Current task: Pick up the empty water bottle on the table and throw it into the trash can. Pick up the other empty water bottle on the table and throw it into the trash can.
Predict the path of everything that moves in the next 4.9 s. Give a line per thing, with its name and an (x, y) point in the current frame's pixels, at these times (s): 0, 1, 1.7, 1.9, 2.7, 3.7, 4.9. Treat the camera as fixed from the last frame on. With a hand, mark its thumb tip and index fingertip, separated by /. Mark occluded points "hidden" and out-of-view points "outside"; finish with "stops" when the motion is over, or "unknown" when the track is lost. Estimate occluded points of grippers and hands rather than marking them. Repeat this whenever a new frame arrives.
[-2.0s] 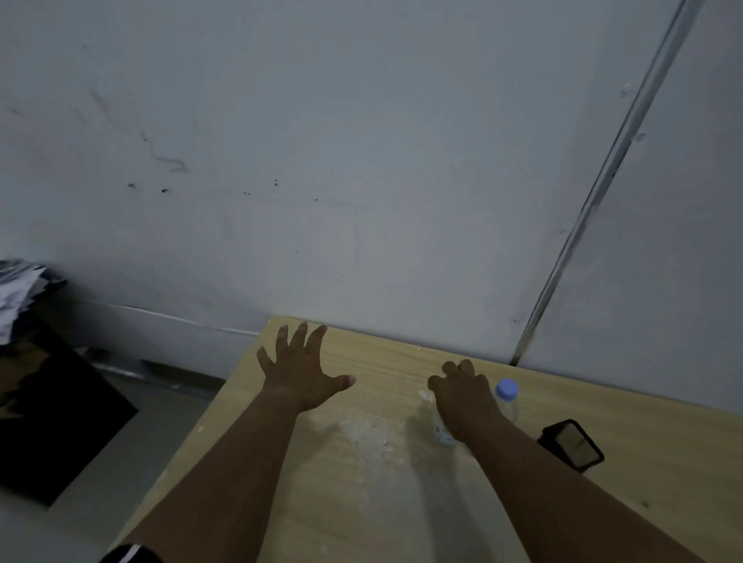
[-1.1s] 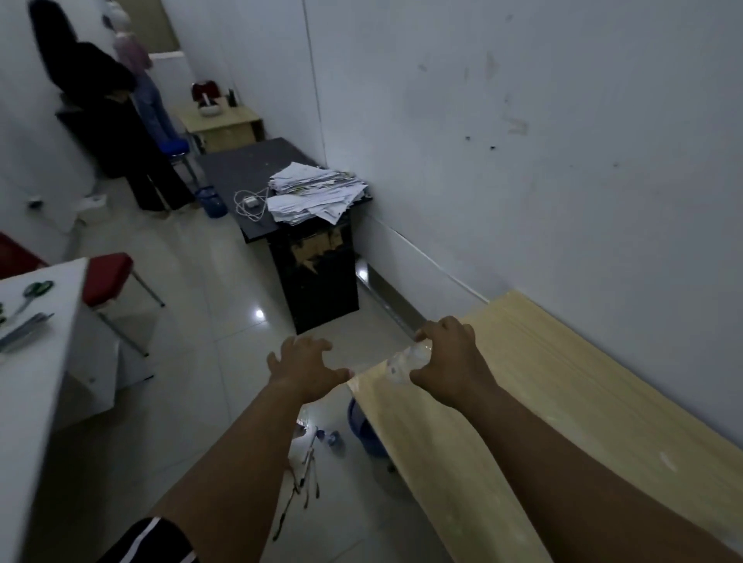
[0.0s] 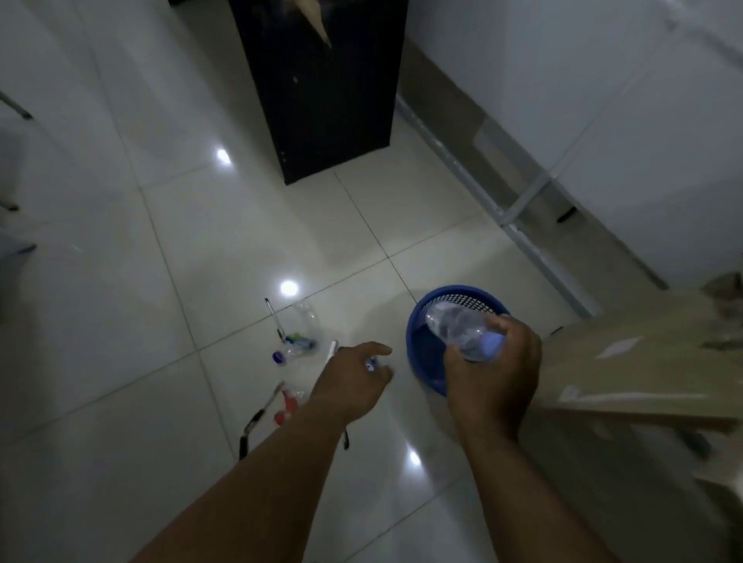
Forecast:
clear bottle with light blue cap: (462, 329) (419, 315) hidden hidden hidden hidden hidden
left hand: (392, 368)/(392, 351) (375, 327)/(375, 333) (358, 290)/(326, 277) (328, 227)/(288, 214) unknown
right hand: (455, 346)/(484, 322) (409, 318)/(431, 306) (373, 315)/(415, 281) (359, 287)/(425, 231) unknown

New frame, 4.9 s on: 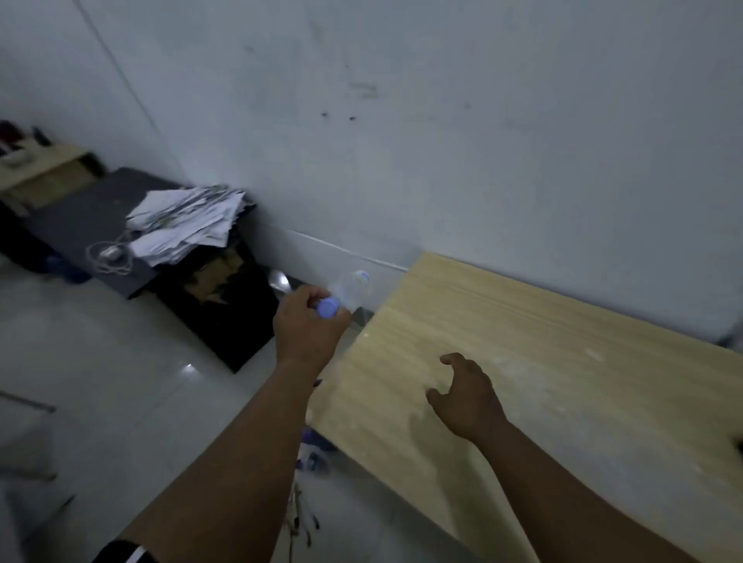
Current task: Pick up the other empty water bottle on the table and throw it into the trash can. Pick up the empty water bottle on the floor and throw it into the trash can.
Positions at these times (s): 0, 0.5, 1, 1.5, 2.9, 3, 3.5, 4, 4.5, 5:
clear bottle with light blue cap: (345, 295) (134, 386) (237, 412) (291, 415) (294, 429) stops
crushed bottle with dark blue cap: (316, 462) (316, 462) (316, 462) (316, 462) (316, 462) (302, 461) (281, 470) (278, 391) (325, 428) (325, 428)
crushed bottle with red cap and label: (261, 508) (261, 508) (261, 508) (261, 508) (261, 508) (264, 508) (259, 500) (239, 445) (308, 407) (327, 414)
left hand: (345, 314)/(333, 308) (116, 401)/(107, 395) (225, 419)/(219, 415) (286, 420)/(283, 413) (278, 497)/(262, 501) (282, 502)/(263, 503) (266, 493)/(262, 493) (243, 439)/(225, 440) (310, 419)/(290, 402) (255, 462)/(239, 457)
right hand: (428, 390)/(441, 359) (230, 421)/(244, 394) (279, 449)/(290, 430) (316, 453)/(321, 433) (295, 483)/(293, 457) (302, 484)/(297, 459) (283, 475)/(284, 463) (277, 405)/(280, 395) (321, 401)/(330, 398) (246, 442)/(245, 435)

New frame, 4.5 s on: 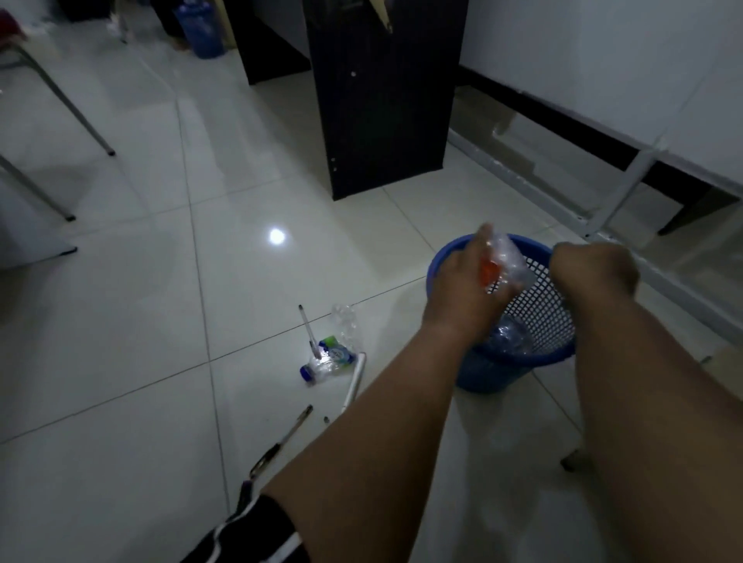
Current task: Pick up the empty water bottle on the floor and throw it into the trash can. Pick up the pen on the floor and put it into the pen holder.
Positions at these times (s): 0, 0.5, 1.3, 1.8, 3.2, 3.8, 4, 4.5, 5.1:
crushed bottle with red cap and label: (502, 262) (517, 307) stops
crushed clear bottle with blue and green parts: (333, 353) (333, 353) (349, 340) (450, 200) (510, 290) stops
thick black marker with blue end: (244, 497) hidden hidden hidden (231, 542) (202, 395) (194, 407) (163, 401) (232, 393)
black capped pen: (318, 541) (318, 541) (318, 541) (318, 541) outside (213, 434) (206, 443) hidden hidden
black capped pen: (281, 442) (281, 442) (281, 442) (281, 442) (281, 442) (281, 442) (281, 442) (232, 441) (248, 368)
left hand: (524, 282)/(484, 219) (339, 319)/(310, 296) (294, 393)/(263, 345) (347, 364)/(316, 317) (238, 536)/(228, 513) (238, 353)/(235, 375) (225, 363)/(222, 393) (209, 387)/(175, 419) (277, 375)/(260, 395)
right hand: (566, 255)/(578, 264) (343, 262)/(345, 247) (348, 349)/(354, 333) (425, 210)/(459, 204) (300, 533)/(297, 524) (215, 403)/(214, 424) (217, 447)/(242, 432) (247, 433)/(244, 430) (349, 402)/(344, 394)

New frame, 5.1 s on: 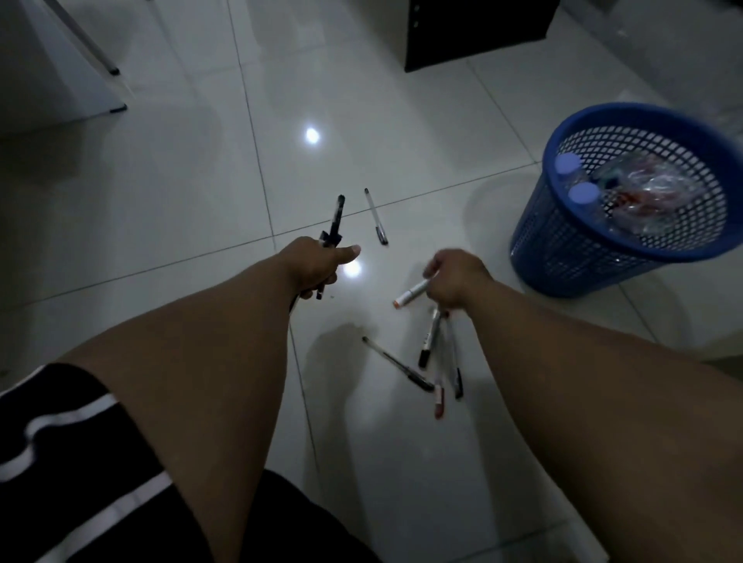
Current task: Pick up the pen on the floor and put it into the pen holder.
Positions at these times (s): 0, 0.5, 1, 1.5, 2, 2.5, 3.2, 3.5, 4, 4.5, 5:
thick black marker with blue end: (313, 258) (316, 260) (316, 261) (346, 261) (350, 219) (321, 237) (335, 270) (305, 251) (249, 251) (271, 240) (330, 207)
black capped pen: (333, 232) (338, 241) (339, 233) (381, 206) hidden hidden hidden hidden hidden hidden hidden
white marker with black cap: (431, 337) (434, 345) (437, 353) (425, 239) (379, 240) (340, 255) (323, 301) (315, 272) (265, 270) (288, 257) (345, 225)
red capped pen: (440, 377) (440, 377) (420, 382) (411, 206) (364, 159) (332, 172) hidden hidden hidden hidden (326, 31)
black capped pen: (398, 364) (398, 364) (398, 364) (398, 364) (398, 364) (386, 361) (370, 276) (346, 233) (284, 220) (303, 228) (358, 165)
white marker with orange ends: (416, 291) (416, 291) (416, 291) (416, 291) (416, 291) (416, 291) (416, 291) (414, 296) (366, 225) (385, 239) (447, 66)
black capped pen: (376, 216) (376, 216) (376, 216) (376, 216) (376, 216) (376, 216) (376, 216) (376, 216) (376, 216) (369, 248) (386, 157)
left hand: (360, 246)/(340, 265) (352, 258)/(330, 270) (353, 247)/(332, 261) (417, 226)/(398, 234) (383, 192)/(386, 194) (346, 214)/(341, 212) (372, 282)/(352, 265) (350, 240)/(326, 234) (294, 231)/(263, 231) (298, 214)/(293, 217) (359, 180)/(359, 180)
right hand: (428, 285)/(421, 278) (442, 361)/(429, 339) (448, 358)/(435, 343) (419, 276)/(405, 254) (365, 241)/(374, 206) (413, 389)/(412, 352) (410, 260)/(422, 264) (422, 297)/(417, 289) (361, 252)/(366, 231) (394, 257)/(390, 251) (389, 146)/(398, 136)

